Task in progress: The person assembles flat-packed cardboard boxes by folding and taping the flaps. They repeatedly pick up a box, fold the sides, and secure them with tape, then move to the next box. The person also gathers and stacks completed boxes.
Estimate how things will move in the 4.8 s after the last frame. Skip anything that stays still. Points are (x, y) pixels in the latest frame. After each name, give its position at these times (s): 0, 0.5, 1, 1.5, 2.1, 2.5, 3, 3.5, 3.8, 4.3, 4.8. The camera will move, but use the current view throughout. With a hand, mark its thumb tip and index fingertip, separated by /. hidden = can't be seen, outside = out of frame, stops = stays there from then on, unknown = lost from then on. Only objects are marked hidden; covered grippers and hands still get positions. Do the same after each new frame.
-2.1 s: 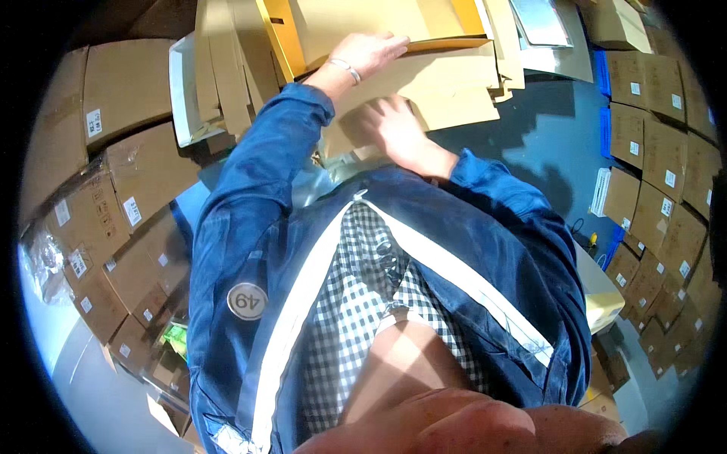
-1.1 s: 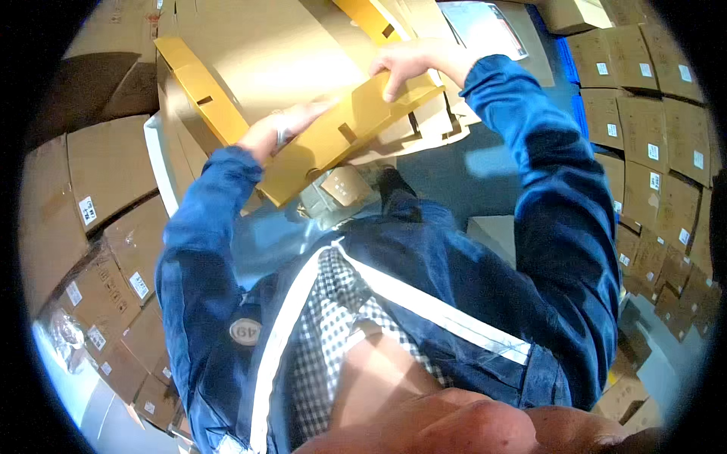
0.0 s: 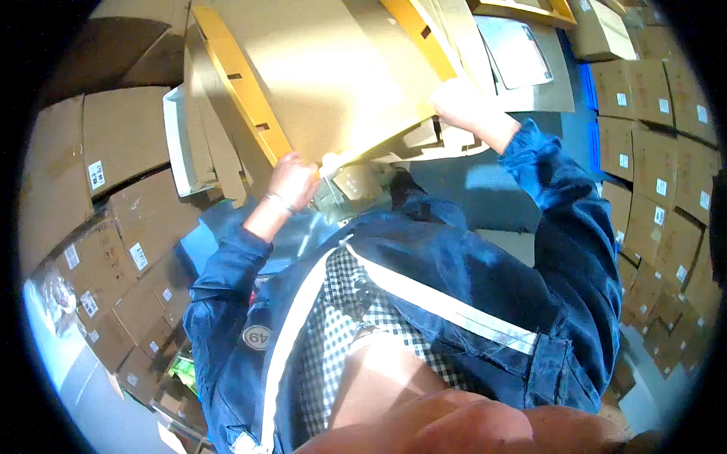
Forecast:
yellow-edged cardboard tray box: (329, 66) (306, 81) (307, 70) (321, 74) (318, 55) (319, 53) (320, 59) (317, 67) (319, 61) stops
left hand: (319, 182)/(311, 175) (322, 177)/(324, 127) (336, 106)/(317, 76) (247, 140)/(236, 124) (310, 110)/(299, 101) (313, 114)/(307, 103) (352, 116)/(349, 109) (359, 109)/(351, 105) (362, 104)/(352, 100) (363, 104)/(354, 98) (368, 107)/(358, 101)
right hand: (444, 108)/(441, 105) (413, 80)/(387, 36) (398, 94)/(387, 88) (394, 111)/(397, 100) (373, 70)/(390, 55) (363, 90)/(372, 75) (376, 114)/(365, 97) (386, 171)/(367, 159) (376, 162)/(366, 151) (388, 196)/(380, 180) (375, 177)/(372, 168)

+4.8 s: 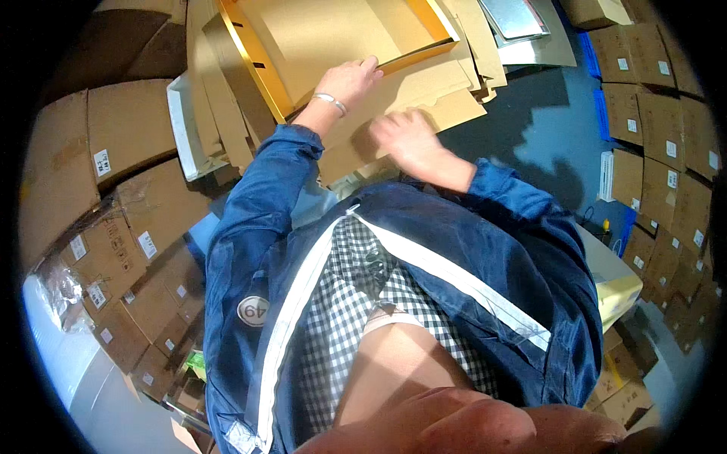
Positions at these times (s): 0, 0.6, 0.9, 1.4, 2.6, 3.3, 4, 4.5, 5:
yellow-edged cardboard tray box: (329, 32) (331, 28) (326, 29) (328, 50) outside outside stops
yellow-edged cardboard tray box: hidden hidden hidden hidden (322, 8) (329, 12) (317, 34) (280, 77) (326, 79)
left hand: (381, 74)/(370, 69) (383, 83)/(384, 80) (339, 78)/(332, 53) (355, 125)/(355, 106) (341, 104)/(318, 58) (308, 145)/(322, 108) (223, 108)/(198, 108) (171, 150)/(174, 147) (211, 149)/(221, 141)
right hand: (393, 143)/(390, 135) (435, 52)/(433, 42) (420, 51)/(409, 39) (431, 63)/(421, 55) outside outside (543, 14)/outside (496, 42)/(488, 21) (460, 37)/(458, 33)

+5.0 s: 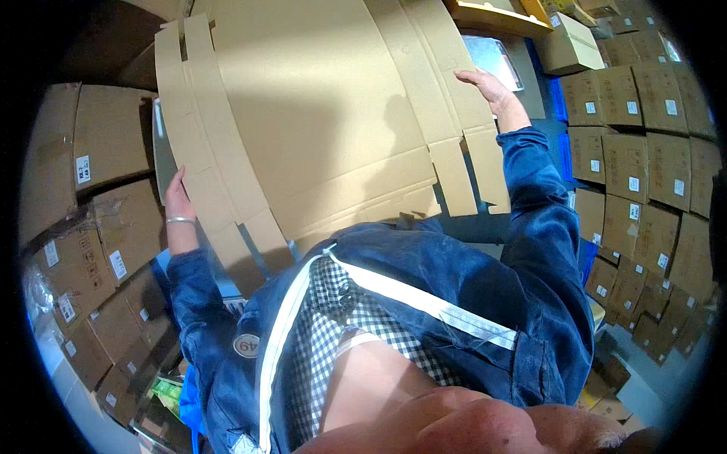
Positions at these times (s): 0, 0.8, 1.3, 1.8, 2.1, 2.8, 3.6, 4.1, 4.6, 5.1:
yellow-edged cardboard tray box: (318, 102) (321, 110) (292, 110) (292, 113) (295, 114) (299, 116) (294, 126) (262, 100) (291, 64) (294, 123)
left hand: (183, 166)/(194, 158) (198, 154)/(201, 153) (162, 113)/(168, 108) (169, 124)/(174, 122) (175, 121)/(178, 120) (205, 104)/(183, 101) (187, 152)/(189, 149) (84, 223)/(80, 189) (133, 82)/(123, 84) (201, 162)/(199, 142)
right hand: (454, 74)/(449, 69) (432, 68)/(426, 77) (418, 28)/(425, 23) (390, 27)/(388, 33) (399, 28)/(398, 35) (396, 32)/(390, 29) (401, 64)/(405, 64) (599, 86)/(572, 60) outside (413, 88)/(406, 74)

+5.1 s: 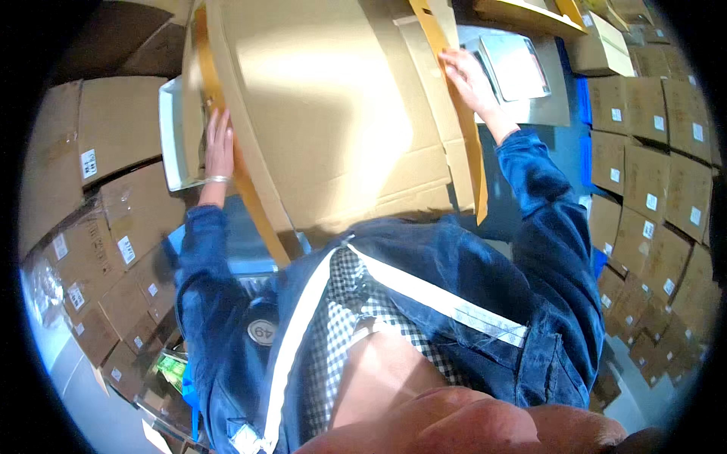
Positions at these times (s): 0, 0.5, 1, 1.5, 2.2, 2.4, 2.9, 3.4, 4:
yellow-edged cardboard tray box: (329, 96) (334, 106) (345, 104) (328, 99) (325, 94) (332, 81) (318, 63) (317, 57) (317, 79)
left hand: (229, 131)/(229, 111) (252, 199)/(265, 174) (264, 191)/(284, 181) (268, 207)/(275, 203) (242, 201)/(254, 194) (261, 178)/(256, 169) (294, 130)/(283, 111) (320, 129)/(330, 105) (358, 117)/(348, 110)
right hand: (452, 71)/(445, 56) (485, 154)/(456, 137) (461, 166)/(443, 161) (479, 179)/(453, 167) (450, 158)/(431, 152) (429, 130)/(421, 118) (372, 101)/(387, 87) (374, 116)/(381, 101) (378, 189)/(363, 177)

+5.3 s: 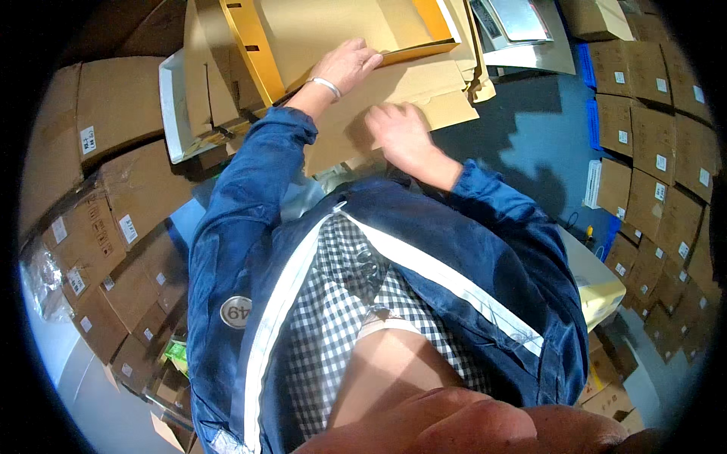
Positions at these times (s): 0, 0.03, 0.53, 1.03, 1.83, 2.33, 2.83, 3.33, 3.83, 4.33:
yellow-edged cardboard tray box: (335, 23) (335, 23) (346, 1) (321, 21) (300, 25) (290, 42) (294, 34) (318, 27) (300, 9) (301, 13)
left hand: (378, 58)/(373, 56) (377, 58)/(373, 56) (378, 88)/(385, 82) (329, 133)/(334, 97) (289, 157)/(288, 155) (276, 151)/(273, 124) (223, 58)/(193, 41) (259, 144)/(272, 122) (295, 79)/(280, 70) (327, 88)/(321, 60)
right hand: (384, 133)/(381, 123) (396, 129)/(392, 119) (429, 67)/(427, 54) (419, 77)/(406, 62) (435, 75)/(430, 73) (360, 141)/(327, 99) (377, 124)/(370, 125) (395, 55)/(408, 39) (361, 35)/(382, 28) (380, 67)/(378, 61)

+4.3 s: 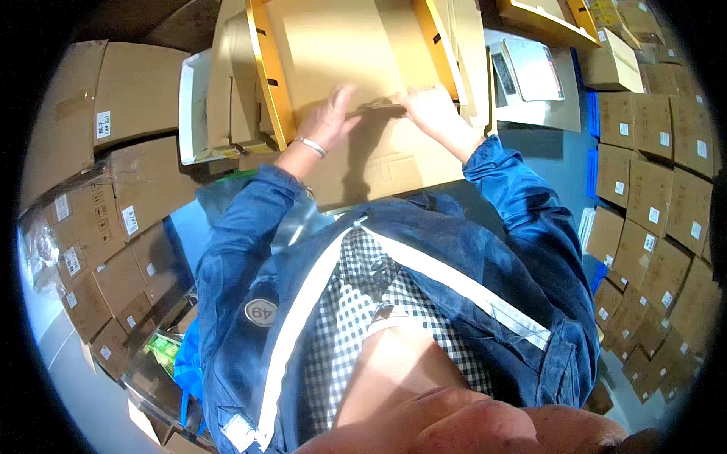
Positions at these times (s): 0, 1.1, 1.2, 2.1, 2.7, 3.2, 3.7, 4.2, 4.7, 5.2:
yellow-edged cardboard tray box: (350, 45) (351, 66) (352, 61) (350, 61) (363, 66) (350, 74) (349, 77) (347, 72) outside outside
flat cardboard box blank: hidden hidden hidden hidden hidden hidden hidden (423, 0) (423, 0) (327, 41)
left hand: (363, 119)/(361, 94) (386, 110)/(375, 106) (387, 105)/(376, 101) (392, 108)/(393, 98) (395, 111)/(396, 120) (354, 165)/(365, 145) (331, 174)/(330, 169) (314, 181)/(314, 180) (444, 38)/(450, 16) (246, 88)/(217, 93)
right hand: (409, 107)/(408, 101) (394, 169)/(385, 154) (400, 187)/(386, 149) (435, 154)/(432, 146) (439, 109)/(433, 90) (451, 129)/(436, 101) (445, 122)/(444, 119) (435, 137)/(436, 137) (579, 39)/outside (579, 26)/(580, 8)

